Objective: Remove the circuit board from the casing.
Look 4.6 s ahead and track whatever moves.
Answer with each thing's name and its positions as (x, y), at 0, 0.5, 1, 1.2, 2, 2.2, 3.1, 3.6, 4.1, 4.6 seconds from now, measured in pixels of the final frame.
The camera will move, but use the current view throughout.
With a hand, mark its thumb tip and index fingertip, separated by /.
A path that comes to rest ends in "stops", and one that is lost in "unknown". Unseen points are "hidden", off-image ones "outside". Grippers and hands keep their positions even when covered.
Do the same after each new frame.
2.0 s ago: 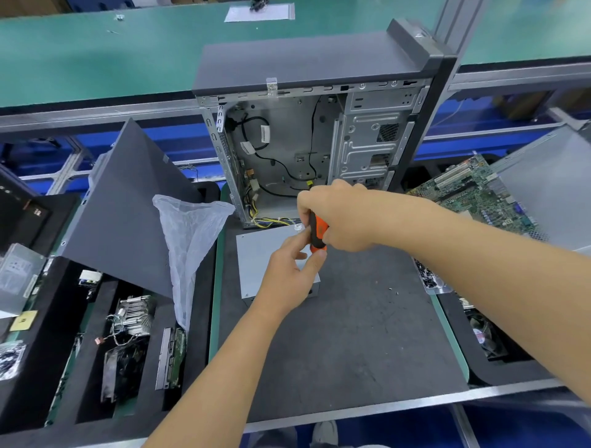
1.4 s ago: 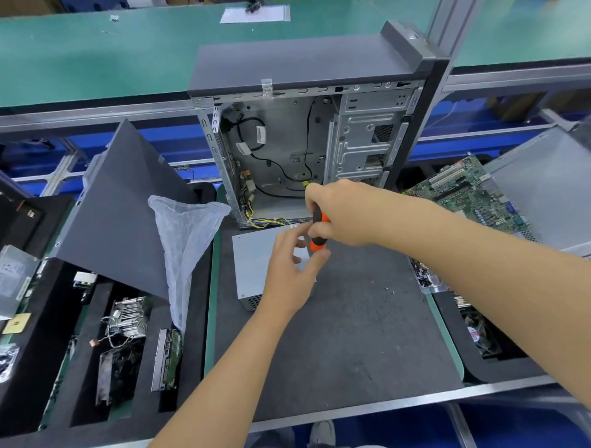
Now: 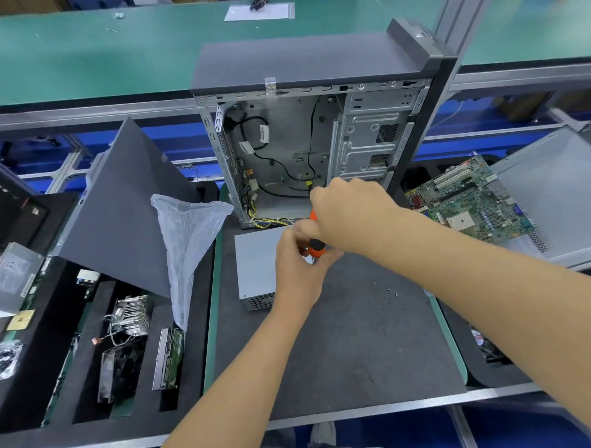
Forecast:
orange and black screwdriver: (316, 247) (310, 243) (320, 240) (321, 245) (320, 246) (315, 245) (322, 247) (316, 250) (318, 235) (318, 247)
left hand: (340, 249)/(316, 239) (320, 248)/(312, 240) (321, 247)/(325, 233) (333, 247)/(319, 240) (340, 250)/(317, 237) (319, 251)/(323, 235) (296, 279)/(296, 264) (297, 279)/(301, 269) stops
right hand: (299, 215)/(326, 207) (284, 234)/(314, 214) (322, 236)/(312, 218) (296, 217)/(331, 203) (308, 214)/(328, 202) (305, 236)/(305, 208) (296, 216)/(329, 199) (285, 240)/(319, 210) (296, 245)/(307, 210) (319, 237)/(307, 212)

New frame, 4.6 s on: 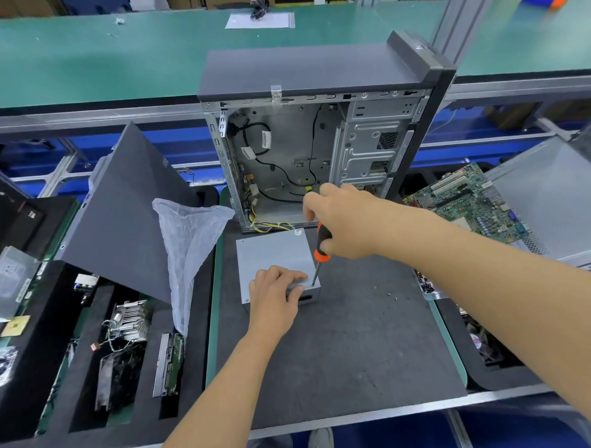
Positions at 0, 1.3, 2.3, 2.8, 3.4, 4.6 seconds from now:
orange and black screwdriver: (322, 251) (322, 253) (337, 210) (390, 277) (413, 301) (341, 285)
left hand: (299, 284)/(305, 276) (307, 284)/(310, 276) (302, 276)/(308, 278) (341, 295)/(342, 294) (393, 297)/(388, 298) (286, 298)/(277, 299)
right hand: (323, 242)/(312, 217) (299, 239)/(322, 210) (338, 184)/(356, 182) (407, 291)/(403, 297) (427, 317)/(422, 326) (361, 277)/(364, 282)

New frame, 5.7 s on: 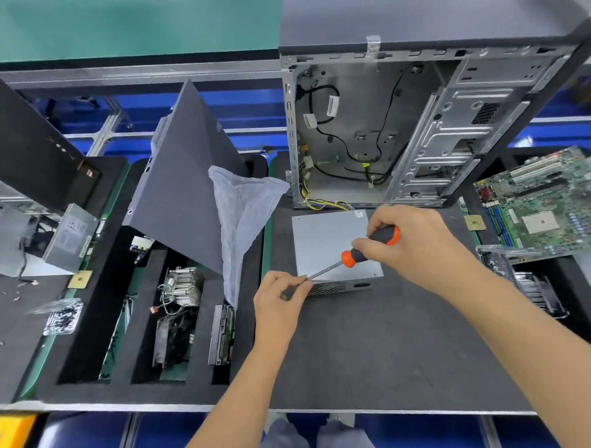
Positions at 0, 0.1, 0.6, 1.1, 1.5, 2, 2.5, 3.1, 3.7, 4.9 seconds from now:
orange and black screwdriver: (351, 258) (338, 254) (302, 255) (300, 249) (306, 246) (300, 236) (297, 218) (310, 234) (306, 238) (296, 243)
left hand: (310, 283)/(310, 279) (310, 283)/(309, 281) (310, 283)/(298, 266) (305, 288)/(300, 272) (301, 280)/(299, 262) (305, 269)/(286, 238) (309, 239)/(306, 227) (306, 238)/(318, 215) (324, 245)/(305, 227) (322, 241)/(309, 235)
right hand: (353, 244)/(372, 244) (331, 243)/(356, 235) (277, 211)/(292, 207) (307, 241)/(293, 232) (275, 218)/(293, 203) (280, 226)/(287, 205) (282, 223)/(256, 189) (320, 215)/(306, 200) (289, 216)/(319, 204) (263, 219)/(316, 207)

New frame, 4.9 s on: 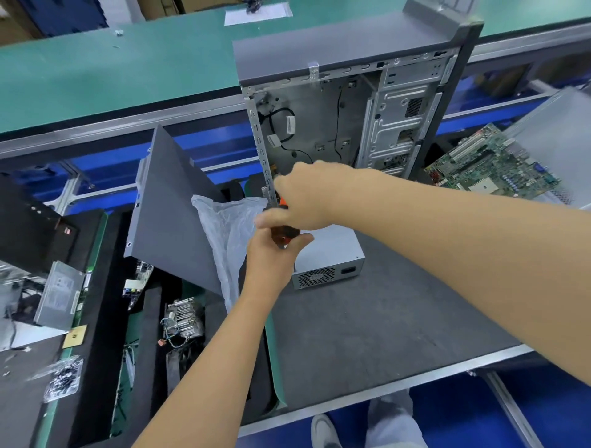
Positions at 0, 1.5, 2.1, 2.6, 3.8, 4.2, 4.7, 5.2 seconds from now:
orange and black screwdriver: (286, 236) (278, 236) (274, 226) (285, 239) (299, 233) (294, 235) (294, 242) (289, 241)
left hand: (308, 233)/(296, 229) (307, 232)/(286, 226) (301, 236)/(282, 225) (296, 239)/(298, 239) (317, 234)/(296, 234) (299, 241)/(298, 229) (304, 239)/(300, 229) (306, 235)/(290, 234)
right hand: (255, 218)/(297, 201) (252, 215)/(283, 196) (263, 243)/(262, 217) (287, 225)/(272, 223) (277, 206)/(309, 197) (287, 228)/(278, 211) (287, 225)/(284, 207) (263, 206)/(277, 198)

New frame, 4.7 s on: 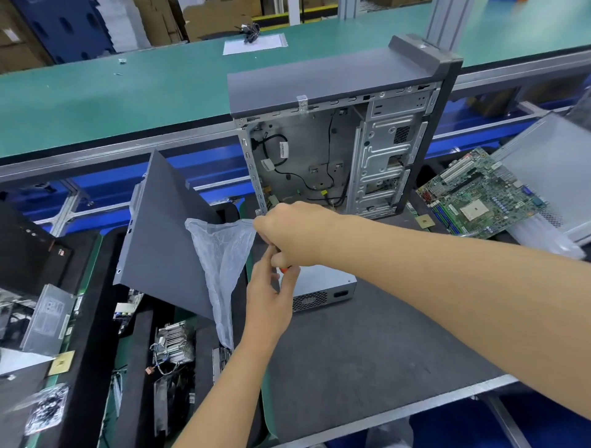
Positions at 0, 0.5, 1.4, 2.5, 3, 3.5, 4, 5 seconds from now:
orange and black screwdriver: (284, 269) (278, 267) (288, 264) (279, 265) (278, 263) (294, 261) (293, 266) (361, 277)
left hand: (294, 265)/(291, 255) (296, 262)/(280, 260) (281, 262)/(280, 245) (291, 259)/(277, 254) (289, 264)/(290, 255) (288, 299)/(276, 285) (287, 299)/(288, 292) (280, 304)/(283, 297)
right hand: (276, 252)/(274, 234) (253, 234)/(267, 226) (277, 244)/(276, 221) (239, 241)/(267, 222) (284, 251)/(268, 248) (301, 241)/(284, 232) (268, 231)/(278, 218) (365, 296)/(362, 296)

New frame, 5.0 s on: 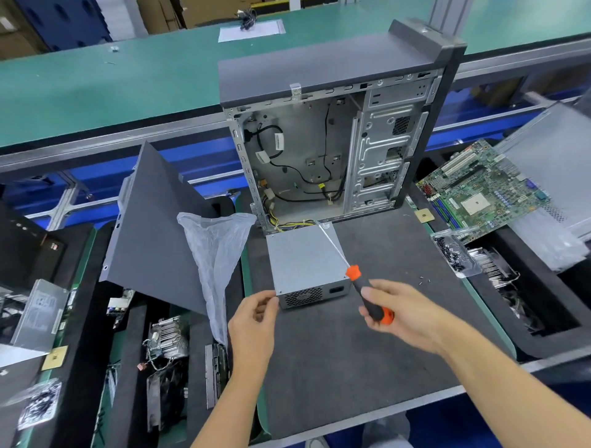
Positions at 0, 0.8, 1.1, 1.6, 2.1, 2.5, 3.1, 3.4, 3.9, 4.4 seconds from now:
orange and black screwdriver: (355, 274) (365, 308) (378, 297) (409, 267) (396, 282) (393, 284) (395, 279) (395, 279) (395, 279) hidden
left hand: (273, 300)/(277, 293) (345, 321)/(352, 336) (348, 311)/(362, 326) (282, 309)/(303, 327) (261, 272)/(271, 274) (275, 254)/(275, 263) (279, 257)/(279, 270) (287, 250)/(287, 272) (292, 247)/(280, 269) (295, 241)/(281, 260)
right hand: (360, 293)/(357, 293) (349, 327)/(351, 326) (366, 315)/(368, 322) (417, 284)/(424, 285) (398, 297)/(413, 293) (386, 303)/(411, 295) (343, 250)/(337, 257) (320, 238)/(331, 263) (318, 242)/(335, 262) (312, 228)/(328, 250)

